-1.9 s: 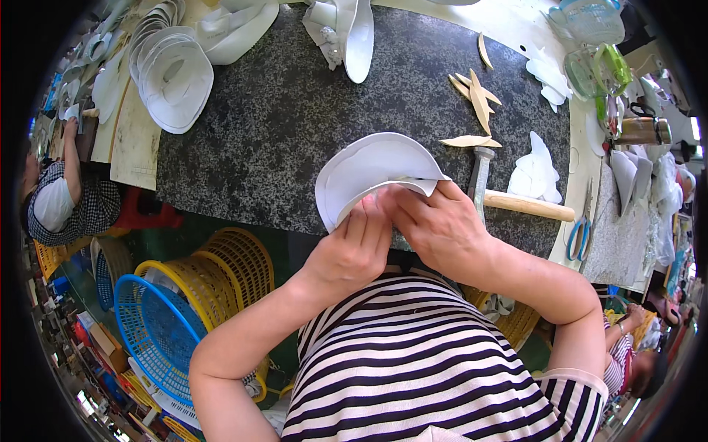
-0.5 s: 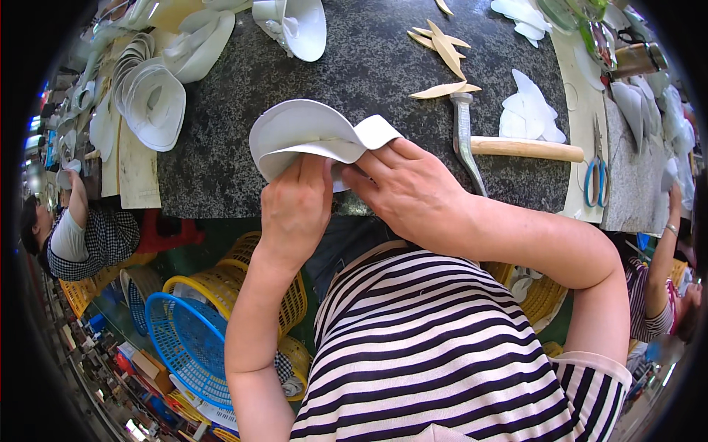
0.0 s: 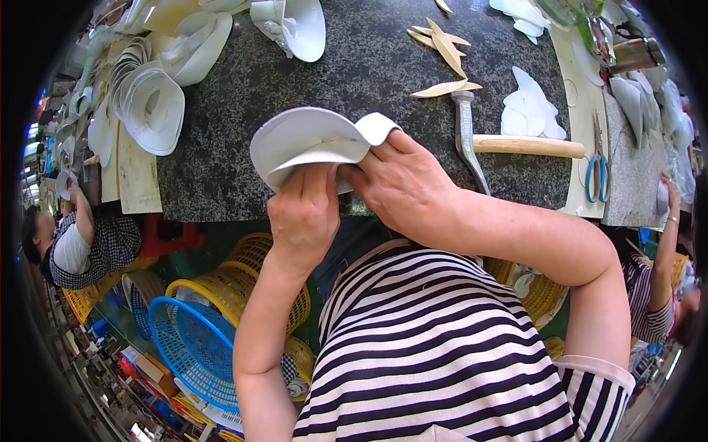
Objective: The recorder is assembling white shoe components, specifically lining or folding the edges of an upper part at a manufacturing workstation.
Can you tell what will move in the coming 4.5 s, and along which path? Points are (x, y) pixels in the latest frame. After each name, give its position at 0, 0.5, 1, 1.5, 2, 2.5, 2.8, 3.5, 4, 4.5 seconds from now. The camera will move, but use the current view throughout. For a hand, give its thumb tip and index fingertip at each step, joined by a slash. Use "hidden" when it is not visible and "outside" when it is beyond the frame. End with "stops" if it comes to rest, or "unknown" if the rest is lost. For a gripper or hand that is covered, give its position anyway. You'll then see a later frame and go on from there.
white shoe upper: (315, 144) (349, 157) (352, 142) (351, 135) (362, 150) (359, 169) (355, 180) (358, 188) (375, 150) (369, 145)
left hand: (329, 171)/(331, 159) (355, 207)/(356, 186) (362, 204)/(366, 173) (364, 187)/(366, 174) (372, 217)/(372, 182) (369, 221)/(370, 196) (362, 236)/(364, 217) (356, 238)/(362, 217) (300, 206)/(319, 192) (351, 208)/(346, 178)
right hand: (369, 192)/(353, 165) (410, 206)/(377, 180) (407, 193)/(376, 164) (407, 175)/(395, 167) (411, 200)/(381, 175) (413, 209)/(388, 184) (407, 216)/(396, 199) (410, 221)/(385, 198) (438, 197)/(413, 172) (405, 186)/(384, 164)

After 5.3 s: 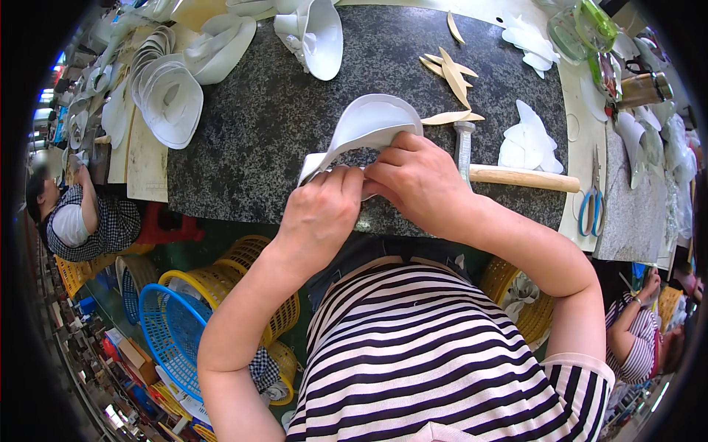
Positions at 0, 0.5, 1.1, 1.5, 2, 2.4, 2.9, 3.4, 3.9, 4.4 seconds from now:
white shoe upper: (363, 138) (352, 147) (338, 149) (341, 147) (354, 186) (378, 163) (384, 167) (372, 142) (378, 140) (380, 168)
left hand: (346, 197)/(353, 182) (331, 198)/(341, 182) (327, 205)/(331, 190) (325, 198)/(331, 185) (339, 228)/(352, 194) (346, 228)/(354, 192) (371, 214)/(377, 180) (369, 192)/(377, 176) (368, 173)/(375, 167) (373, 210)/(380, 183)
right hand: (382, 191)/(380, 183) (373, 200)/(371, 190) (357, 201)/(359, 194) (360, 199)/(363, 193) (389, 237)/(373, 218) (443, 161)/(450, 135) (435, 160)/(449, 151) (409, 230)/(386, 197) (395, 219)/(380, 194) (430, 179)/(435, 155)

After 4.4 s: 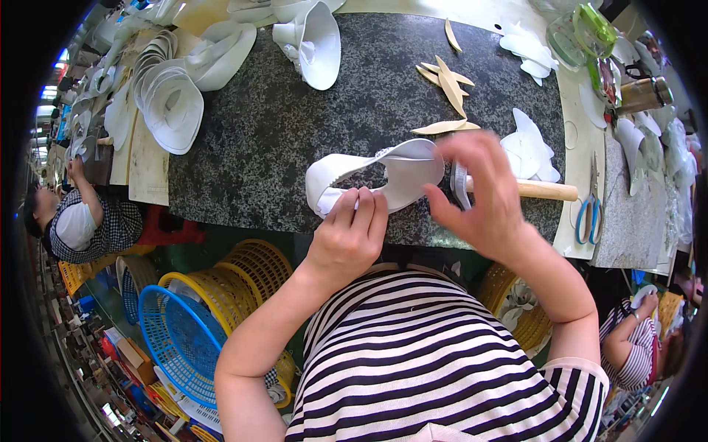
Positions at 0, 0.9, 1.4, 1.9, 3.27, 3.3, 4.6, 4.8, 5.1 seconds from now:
left hand: (369, 218)/(376, 192) (381, 221)/(388, 189) (353, 227)/(362, 199) (358, 234)/(365, 208) (368, 213)/(364, 193) (365, 207)/(363, 191) (360, 233)/(372, 213) (362, 255)/(370, 219) (320, 221)/(352, 197)
right hand: (424, 188)/(429, 164) (419, 215)/(416, 192) (408, 236)/(390, 204) (402, 240)/(392, 213) (387, 198)/(382, 183) (391, 211)/(383, 193) (406, 235)/(391, 207) (409, 262)/(390, 222) (405, 263)/(385, 227)

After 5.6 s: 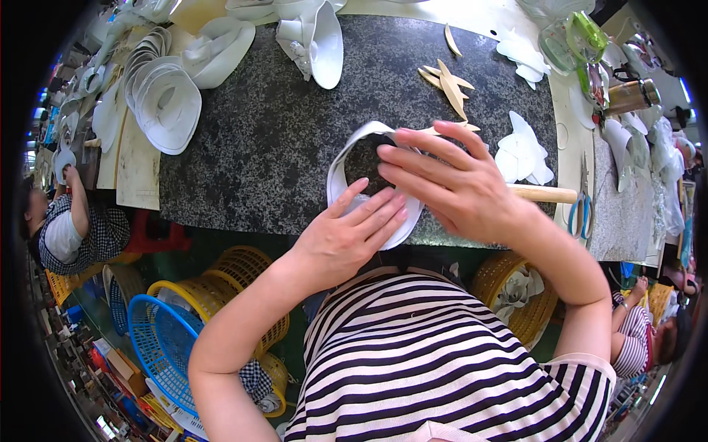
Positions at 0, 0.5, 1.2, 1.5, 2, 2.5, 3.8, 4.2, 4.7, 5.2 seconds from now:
white shoe upper: (371, 183) (378, 161) (375, 153) (375, 163) (370, 157) (371, 159) (377, 170) (371, 170) (366, 146) (360, 170)
left hand: (371, 239)/(394, 209) (378, 209)/(388, 181) (361, 196)/(373, 183) (362, 178)/(364, 172) (368, 195)/(383, 171) (373, 200)/(383, 178) (338, 235)/(366, 205) (333, 244)/(351, 216) (332, 167)/(334, 166) (318, 211)/(331, 184)
right hand: (433, 188)/(403, 171) (444, 213)/(419, 181) (420, 215)/(383, 195) (427, 221)/(393, 200) (421, 220)/(387, 197) (427, 216)/(402, 191) (428, 229)/(410, 190) (429, 214)/(410, 187) (399, 197)/(377, 168) (405, 227)/(381, 199)

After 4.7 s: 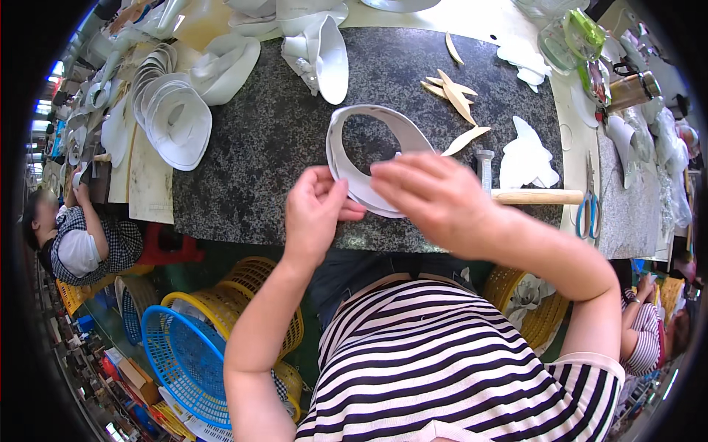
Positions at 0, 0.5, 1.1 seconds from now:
white shoe upper: (376, 158) (371, 181) (369, 178)
left hand: (343, 179)/(346, 178) (331, 222)/(343, 196) (318, 211)/(330, 195)
right hand: (410, 207)/(387, 180) (416, 235)/(392, 209) (410, 248)/(388, 229)

